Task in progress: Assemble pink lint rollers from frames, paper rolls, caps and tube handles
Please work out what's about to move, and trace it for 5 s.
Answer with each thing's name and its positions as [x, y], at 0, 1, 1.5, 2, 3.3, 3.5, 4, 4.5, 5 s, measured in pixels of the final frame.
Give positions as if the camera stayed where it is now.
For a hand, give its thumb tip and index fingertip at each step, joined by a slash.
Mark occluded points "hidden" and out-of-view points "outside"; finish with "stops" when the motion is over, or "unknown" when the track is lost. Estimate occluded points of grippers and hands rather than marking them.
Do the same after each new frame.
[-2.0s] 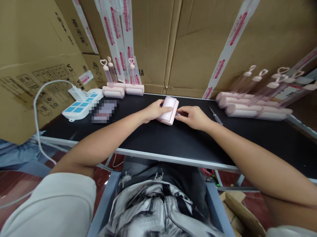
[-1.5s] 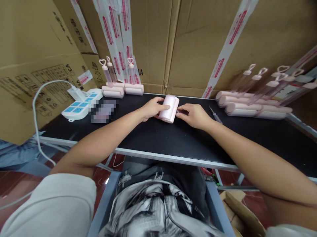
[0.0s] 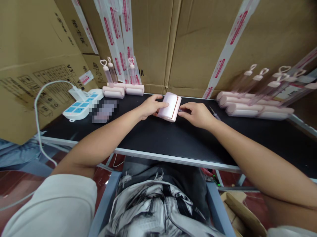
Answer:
translucent purple roller cover: [168, 106] [167, 105] [167, 104] [167, 104] [161, 94] stops
pink roller frame: [177, 109] [177, 108] [177, 108] [177, 108] [179, 108] [179, 108] [173, 110] [166, 104] [162, 99]
white paper roll: [169, 107] [170, 106] [170, 106] [170, 106] [173, 106] [173, 105] [166, 107] [158, 102] [154, 97]
translucent tube handle: [184, 111] [185, 110] [185, 111] [185, 110] [186, 109] [187, 108] [181, 112] [176, 109] [175, 104]
left hand: [168, 104]/[164, 98] [167, 103]/[164, 97] [167, 103]/[163, 97] [166, 103]/[163, 97] [158, 97]/[164, 90] [161, 97]/[164, 87] [178, 111]/[171, 102] [168, 107]/[165, 94] [166, 100]/[161, 90]
right hand: [179, 113]/[178, 112] [180, 113]/[178, 112] [180, 113]/[178, 112] [180, 113]/[179, 111] [182, 111]/[182, 111] [182, 111]/[182, 112] [176, 114]/[174, 112] [180, 109]/[181, 113] [186, 103]/[186, 112]

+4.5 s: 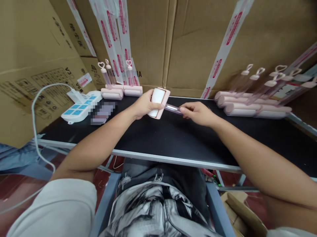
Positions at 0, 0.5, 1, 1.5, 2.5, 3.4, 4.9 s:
pink roller frame: [163, 105] [160, 100] [156, 95] [156, 95] [142, 83] [139, 83] [163, 121]
white paper roll: [156, 103] [152, 98] [149, 93] [149, 93] [135, 83] [136, 84] [166, 113]
translucent tube handle: [174, 109] [173, 105] [171, 100] [171, 100] [158, 79] [155, 79] [166, 136]
pink heart-loop cap: hidden [184, 108] [185, 105] [186, 103] [187, 107] [167, 101] [165, 100]
left hand: [166, 108]/[163, 95] [164, 101]/[158, 91] [160, 95]/[155, 90] [160, 94]/[155, 91] [143, 78]/[141, 81] [143, 79]/[142, 80] [170, 120]/[166, 115]
right hand: [178, 109]/[179, 114] [183, 104]/[183, 112] [180, 105]/[178, 104] [182, 105]/[180, 99] [182, 109]/[185, 108] [166, 102]/[167, 99] [171, 114]/[174, 112]

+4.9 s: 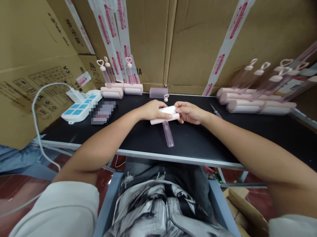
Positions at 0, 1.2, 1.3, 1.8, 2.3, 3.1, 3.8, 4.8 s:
pink roller frame: [165, 119] [168, 119] [169, 118] [172, 115] [184, 120] [194, 124] stops
white paper roll: [167, 111] [168, 112] [168, 109] [168, 105] [162, 99] [165, 109] [166, 110] [157, 99]
translucent tube handle: [168, 134] [167, 133] [168, 133] [176, 129] [199, 123] [204, 122] stops
left hand: [172, 118]/[168, 113] [173, 112]/[163, 116] [173, 110]/[164, 115] [172, 102]/[164, 110] [165, 93]/[163, 101] [166, 112]/[163, 107] [166, 112]/[165, 108] [159, 99]/[156, 93]
right hand: [174, 112]/[176, 110] [177, 112]/[179, 109] [177, 111]/[179, 108] [178, 106]/[178, 106] [177, 109]/[177, 108] [178, 114]/[173, 105] [178, 113]/[174, 108] [175, 118]/[174, 117]

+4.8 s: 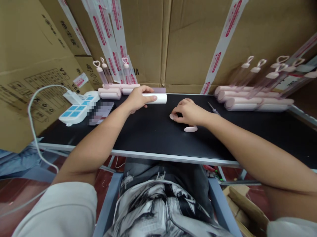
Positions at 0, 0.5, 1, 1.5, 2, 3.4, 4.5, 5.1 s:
pink roller frame: [191, 126] [191, 126] [191, 126] [191, 126] [191, 126] [191, 126] [191, 120] [176, 112]
white paper roll: [155, 99] [166, 103] [173, 95] [173, 96] [181, 88] [143, 92] [143, 92] [141, 89]
translucent tube handle: [201, 120] [201, 120] [201, 120] [201, 120] [201, 120] [201, 120] [206, 120] [187, 115]
round pink end cap: hidden hidden hidden hidden [156, 96] [160, 115] stops
left hand: [156, 99]/[153, 93] [168, 101]/[153, 95] [163, 100]/[156, 89] [164, 99]/[156, 93] [161, 102]/[155, 94] [145, 88]/[138, 78] [143, 90]/[137, 76] [184, 109]/[184, 115]
right hand: [173, 117]/[172, 117] [172, 111]/[171, 100] [178, 100]/[177, 97] [179, 99]/[176, 100] [187, 89]/[183, 91] [175, 103]/[175, 96] [182, 113]/[185, 114] [183, 95]/[182, 97]

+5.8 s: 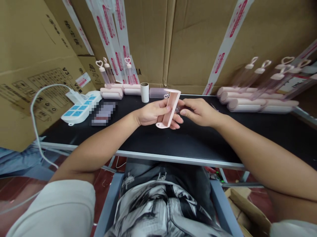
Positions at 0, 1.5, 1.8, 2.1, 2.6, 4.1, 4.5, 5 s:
pink roller frame: [170, 109] [159, 92] [160, 102] [160, 105] stops
translucent tube handle: [180, 110] [186, 103] [186, 105] [186, 107] [187, 109] hidden hidden [189, 114]
round pink end cap: [176, 117] [176, 117] [176, 117] [176, 117] [176, 117] [168, 113] [164, 111] [164, 111]
round pink end cap: [162, 116] [162, 116] [162, 116] [162, 116] [162, 116] [160, 112] [156, 110] [157, 110]
left hand: [174, 108]/[181, 106] [161, 93]/[158, 93] [155, 103]/[158, 102] [156, 104]/[157, 103] [154, 103]/[152, 102] [159, 114]/[158, 113] [157, 111]/[156, 111] [156, 112]/[154, 111]
right hand: [179, 113]/[180, 114] [184, 106]/[188, 108] [184, 108]/[188, 109] [183, 110]/[187, 111] [185, 113]/[190, 114] [167, 113]/[170, 110] [164, 102]/[165, 98] [166, 95]/[167, 95]

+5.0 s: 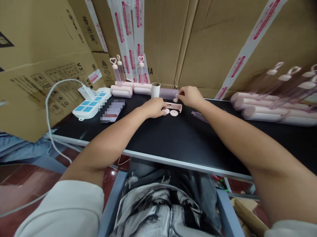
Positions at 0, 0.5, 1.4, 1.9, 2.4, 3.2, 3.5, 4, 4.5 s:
pink roller frame: [173, 107] [173, 107] [172, 104] [169, 100] [168, 99] stops
pink heart-loop cap: [176, 98] [174, 109] [173, 107] [172, 103] [171, 102] stops
round pink end cap: [174, 113] [174, 113] [173, 110] [172, 105] [171, 104] stops
round pink end cap: [166, 111] [167, 111] [165, 109] [165, 103] [163, 103] stops
left hand: [165, 113]/[163, 112] [166, 112]/[163, 111] [162, 110]/[160, 108] [163, 106]/[161, 105] [158, 105]/[156, 105] [156, 98]/[154, 98] [156, 106]/[154, 103] [163, 104]/[158, 102] [164, 104]/[157, 101]
right hand: [177, 96]/[178, 97] [173, 107]/[174, 108] [176, 112]/[179, 105] [175, 107]/[178, 101] [173, 105]/[177, 100] [172, 104]/[176, 99] [173, 104]/[177, 99] [171, 104]/[176, 95] [173, 103]/[175, 89]

